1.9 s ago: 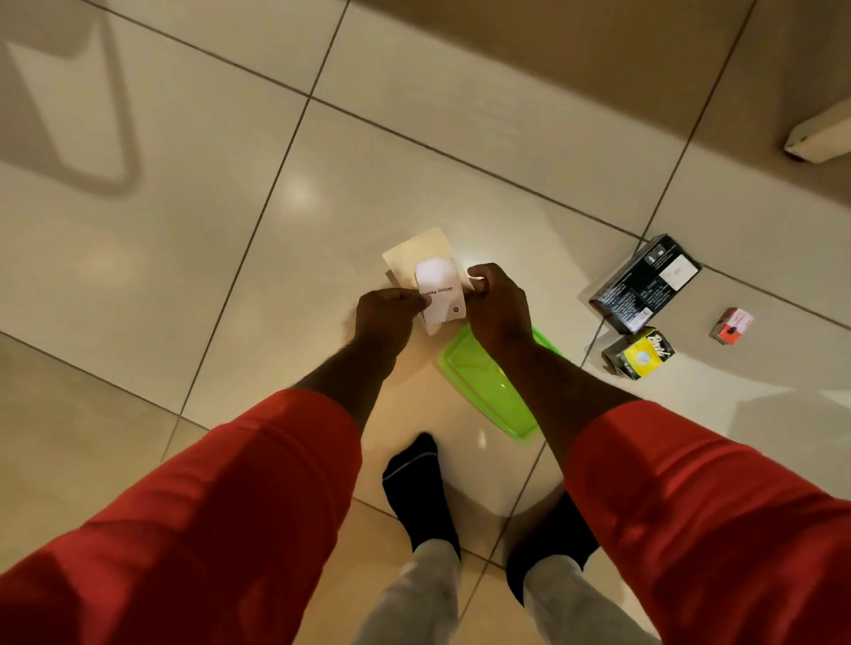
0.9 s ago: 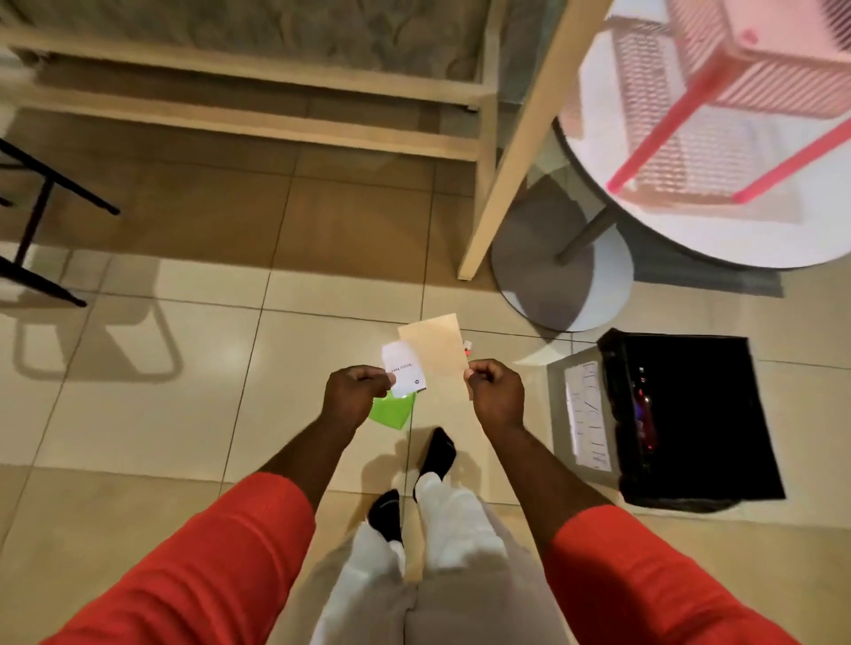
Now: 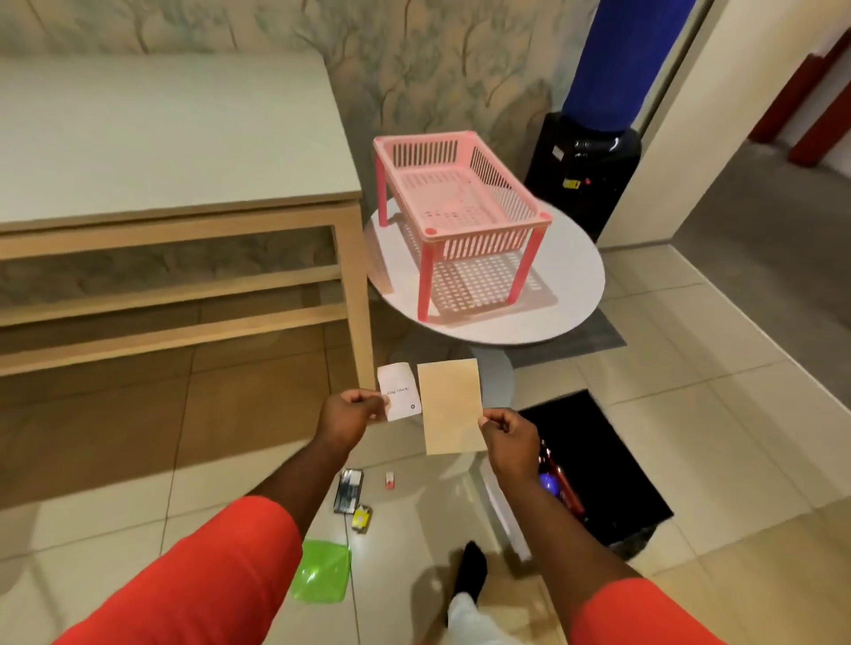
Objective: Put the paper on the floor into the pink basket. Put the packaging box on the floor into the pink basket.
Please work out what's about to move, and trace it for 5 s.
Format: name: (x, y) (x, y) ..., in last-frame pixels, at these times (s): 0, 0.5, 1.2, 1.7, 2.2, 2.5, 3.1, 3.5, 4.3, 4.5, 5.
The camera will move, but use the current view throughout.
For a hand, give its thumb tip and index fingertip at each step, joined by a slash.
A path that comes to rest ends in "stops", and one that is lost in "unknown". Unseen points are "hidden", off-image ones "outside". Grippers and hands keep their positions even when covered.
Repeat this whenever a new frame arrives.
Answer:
tan paper envelope: (452, 406) (487, 207) (446, 218) (436, 230) (436, 230) (436, 230) (436, 230) (436, 230) hidden hidden hidden
small white printed paper: (399, 391) (442, 205) (418, 180) (430, 173) (460, 201) (471, 239) hidden hidden hidden hidden hidden
left hand: (389, 395)/(390, 394) (428, 217)/(430, 220) (404, 186)/(406, 191) (420, 178)/(417, 183) (436, 177)/(427, 177) (428, 182)/(404, 177) (427, 224)/(387, 197) (364, 273)/(324, 240) (257, 478)/(231, 433) (270, 503)/(243, 464) (307, 523)/(283, 505)
right hand: (484, 414)/(481, 410) (513, 220)/(515, 215) (461, 216)/(462, 214) (462, 186)/(459, 187) (471, 199)/(473, 196) (480, 233)/(487, 232) (458, 209)/(473, 184) (416, 245)/(445, 209) (312, 462)/(346, 419) (311, 483)/(341, 441) (325, 507)/(345, 472)

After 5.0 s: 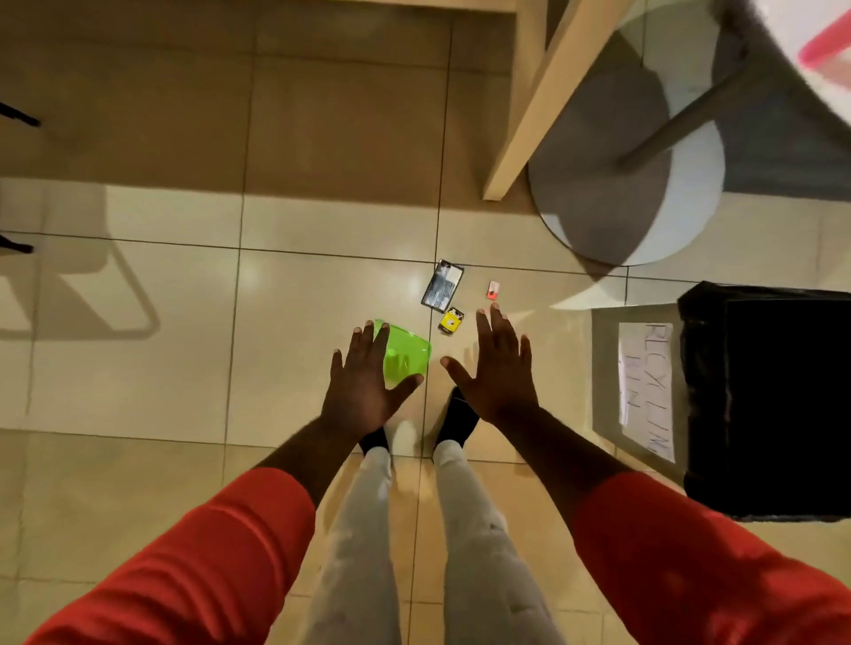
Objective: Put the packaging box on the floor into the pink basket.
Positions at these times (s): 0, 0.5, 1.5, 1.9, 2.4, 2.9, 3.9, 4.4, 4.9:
black packaging box: (443, 286) (443, 286) (443, 286) (446, 280) (451, 282) (490, 263) hidden hidden hidden
small yellow and black box: (451, 321) (451, 321) (430, 306) (430, 312) (436, 317) (435, 308) hidden hidden hidden
left hand: (420, 374)/(385, 326) (433, 352)/(413, 323) (426, 318)/(423, 288) (423, 325)/(423, 294) (427, 328)/(431, 299) (422, 334)/(429, 279) unknown
right hand: (445, 355)/(481, 310) (438, 343)/(460, 311) (429, 318)/(444, 283) (446, 301)/(459, 285) (455, 297)/(464, 289) (496, 290)/(508, 278) unknown

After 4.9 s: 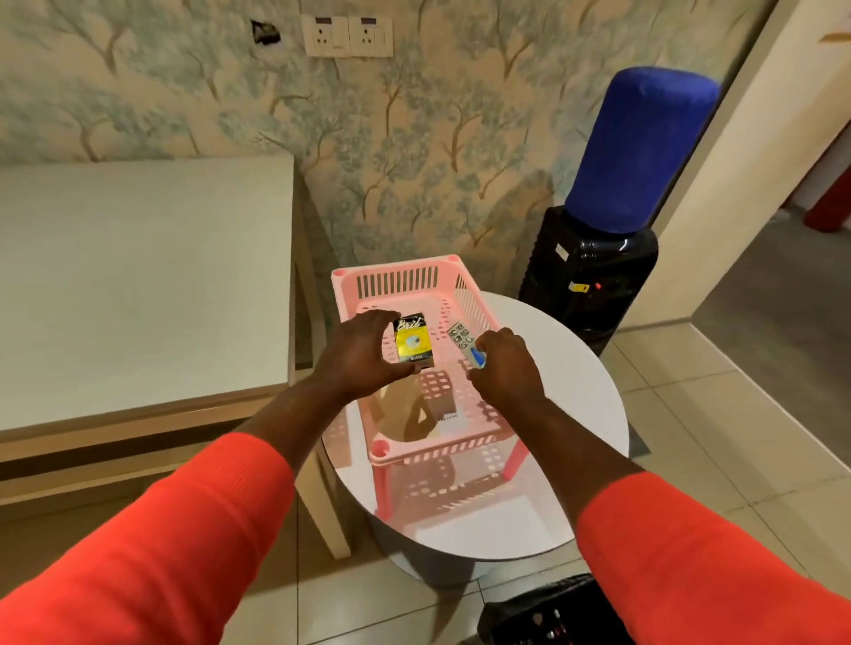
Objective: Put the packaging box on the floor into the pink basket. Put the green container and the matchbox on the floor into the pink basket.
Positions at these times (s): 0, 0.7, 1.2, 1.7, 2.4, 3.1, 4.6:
black packaging box: (467, 346) (473, 380) (472, 394) stops
small yellow and black box: (414, 340) (430, 334) (431, 351) (435, 357) (434, 369) stops
left hand: (422, 373)/(397, 318) (432, 363)/(420, 312) (431, 375)/(419, 332) (438, 377)/(420, 343) (443, 427)/(404, 345) outside outside
right hand: (467, 379)/(477, 351) (477, 360)/(475, 359) (427, 354)/(438, 329) (430, 354)/(436, 342) (473, 404)/(498, 361) outside outside

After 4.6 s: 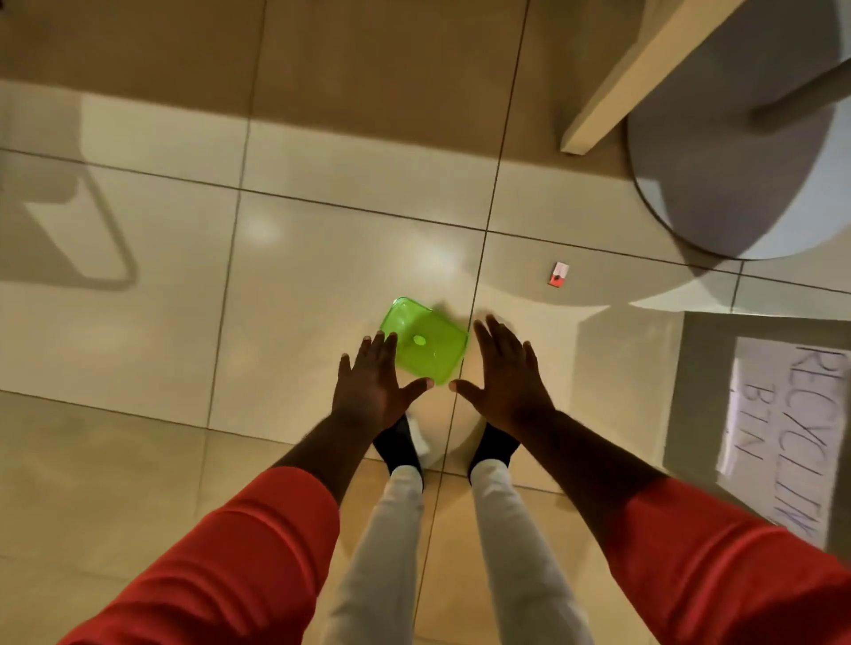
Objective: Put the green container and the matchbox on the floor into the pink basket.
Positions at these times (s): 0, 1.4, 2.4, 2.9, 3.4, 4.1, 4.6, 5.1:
red and white matchbox: (558, 274) (558, 274) (592, 291) outside hidden hidden hidden hidden
translucent green container lid: (423, 340) (466, 306) (524, 295) (674, 300) hidden hidden hidden hidden
left hand: (433, 381)/(390, 335) (444, 316)/(441, 318) (483, 289)/(480, 284) (477, 265)/(501, 240) unknown
right hand: (452, 383)/(481, 324) (519, 306)/(532, 278) (585, 299)/(607, 275) outside unknown

